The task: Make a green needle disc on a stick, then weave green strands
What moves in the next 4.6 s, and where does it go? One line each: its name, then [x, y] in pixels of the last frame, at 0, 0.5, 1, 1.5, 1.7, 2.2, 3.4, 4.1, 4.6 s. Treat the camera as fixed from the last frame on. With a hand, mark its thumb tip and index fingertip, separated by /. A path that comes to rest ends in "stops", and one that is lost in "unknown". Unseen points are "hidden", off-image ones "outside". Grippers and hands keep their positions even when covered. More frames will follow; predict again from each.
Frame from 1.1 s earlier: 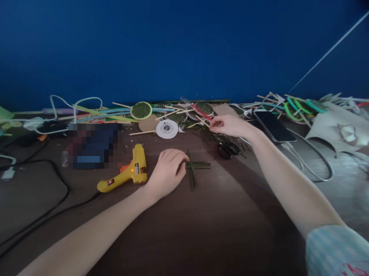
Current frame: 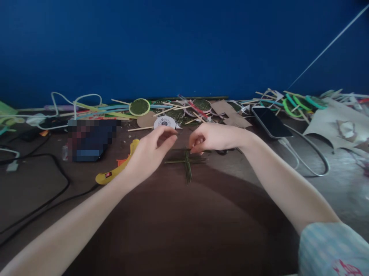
thin green strand: [184, 149] [187, 147] [192, 138] [187, 147] hidden hidden hidden hidden hidden
left hand: [175, 138]/[177, 137] [182, 146]/[182, 153] [179, 149]/[177, 146] [178, 160]/[179, 157] [177, 163]/[179, 162] [174, 159]/[178, 160] [175, 163]/[179, 167] [172, 166]/[181, 167] [172, 167]/[181, 168]
right hand: [192, 152]/[192, 153] [196, 148]/[194, 152] [203, 139]/[198, 139] [196, 148]/[193, 152] [187, 157]/[191, 154] [184, 160]/[191, 154] stops

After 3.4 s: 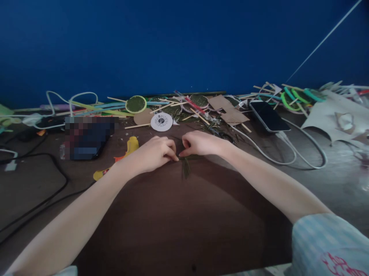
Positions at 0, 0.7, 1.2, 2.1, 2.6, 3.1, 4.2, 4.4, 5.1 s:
left hand: [172, 159]/[176, 163] [169, 163]/[178, 163] [169, 164]/[178, 164] [173, 153]/[177, 157] [178, 153]/[176, 145] [182, 155]/[179, 142] [182, 156]/[177, 140] [182, 155]/[178, 139] [180, 156]/[180, 142]
right hand: [180, 157]/[188, 150] [181, 157]/[188, 149] [181, 157]/[189, 150] [184, 160]/[188, 150] [193, 141]/[185, 141] [190, 143]/[181, 149] [193, 143]/[183, 148] [190, 142]/[185, 136] [191, 149]/[188, 146]

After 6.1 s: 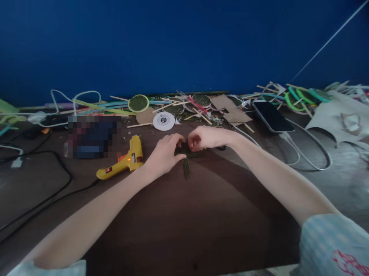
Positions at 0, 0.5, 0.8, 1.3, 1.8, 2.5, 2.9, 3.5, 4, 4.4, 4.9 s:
left hand: [183, 156]/[184, 146] [183, 156]/[183, 151] [186, 152]/[184, 153] [181, 151]/[184, 153] [182, 151]/[185, 153] [182, 151]/[185, 153] [182, 151]/[185, 154] [183, 153]/[185, 152] [182, 156]/[186, 151] [183, 157]/[185, 143] [182, 156]/[183, 153]
right hand: [195, 151]/[192, 150] [193, 149]/[191, 147] [187, 148]/[186, 148] [192, 144]/[185, 143] [189, 145]/[187, 143] [186, 146]/[186, 143] [187, 146]/[185, 139] [189, 153]/[187, 148] [188, 140]/[191, 140] [191, 152]/[194, 149] [191, 154]/[194, 148]

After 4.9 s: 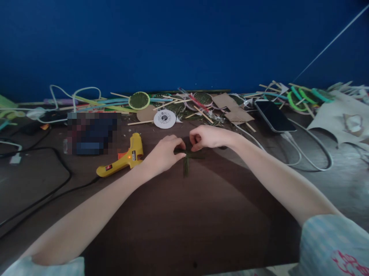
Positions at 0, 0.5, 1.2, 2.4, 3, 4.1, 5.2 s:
left hand: [183, 155]/[184, 151] [183, 154]/[185, 152] [181, 153]/[186, 151] [182, 153]/[187, 151] [181, 153]/[186, 151] [182, 154]/[186, 151] [173, 144]/[179, 145]
right hand: [192, 152]/[195, 146] [192, 151]/[195, 147] [191, 153]/[194, 149] [190, 156]/[194, 150] [191, 157]/[194, 150] [191, 156]/[194, 150] [215, 119]/[210, 117]

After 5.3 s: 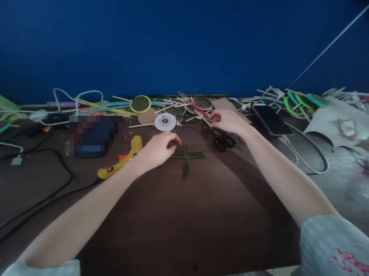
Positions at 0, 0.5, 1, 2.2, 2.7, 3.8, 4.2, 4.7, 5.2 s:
woven cross of green strands: [186, 156] [186, 156] [186, 156] [186, 156] [186, 156] [187, 157] [187, 157] [187, 162] [194, 164]
thin green strand: hidden hidden hidden [215, 123] [205, 130] [189, 141] [184, 142] [189, 148] [188, 147]
left hand: [174, 147]/[180, 147] [174, 146]/[179, 147] [175, 145]/[179, 147] [173, 145]/[178, 147] [173, 142]/[177, 144] [187, 150]/[185, 155] [182, 149]/[179, 153] [177, 156]/[176, 162] [182, 150]/[179, 156]
right hand: [213, 125]/[209, 121] [208, 132]/[207, 128] [209, 119]/[208, 119] [218, 122]/[215, 119] [204, 133]/[208, 130] [186, 142]/[191, 142] [184, 146]/[185, 146] [192, 142]/[185, 147] [202, 160]/[205, 157]

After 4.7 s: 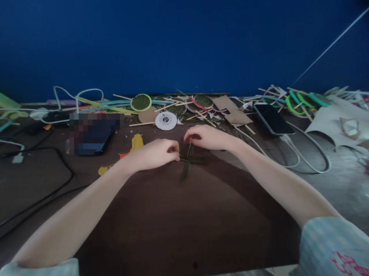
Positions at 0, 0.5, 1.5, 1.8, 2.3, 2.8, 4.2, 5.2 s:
woven cross of green strands: [187, 160] [195, 162] [190, 156] stops
left hand: [178, 155]/[177, 161] [182, 149]/[179, 155] [180, 147]/[184, 149] [178, 146]/[178, 139] [187, 155]/[184, 145] [188, 155]/[186, 143] [187, 156]/[187, 147] [187, 156]/[187, 147]
right hand: [193, 141]/[185, 145] [203, 159]/[206, 156] [189, 147]/[190, 148] [196, 141]/[197, 142] [195, 142]/[200, 144] [192, 143]/[199, 146] [194, 151]/[200, 153] [197, 152]/[202, 153]

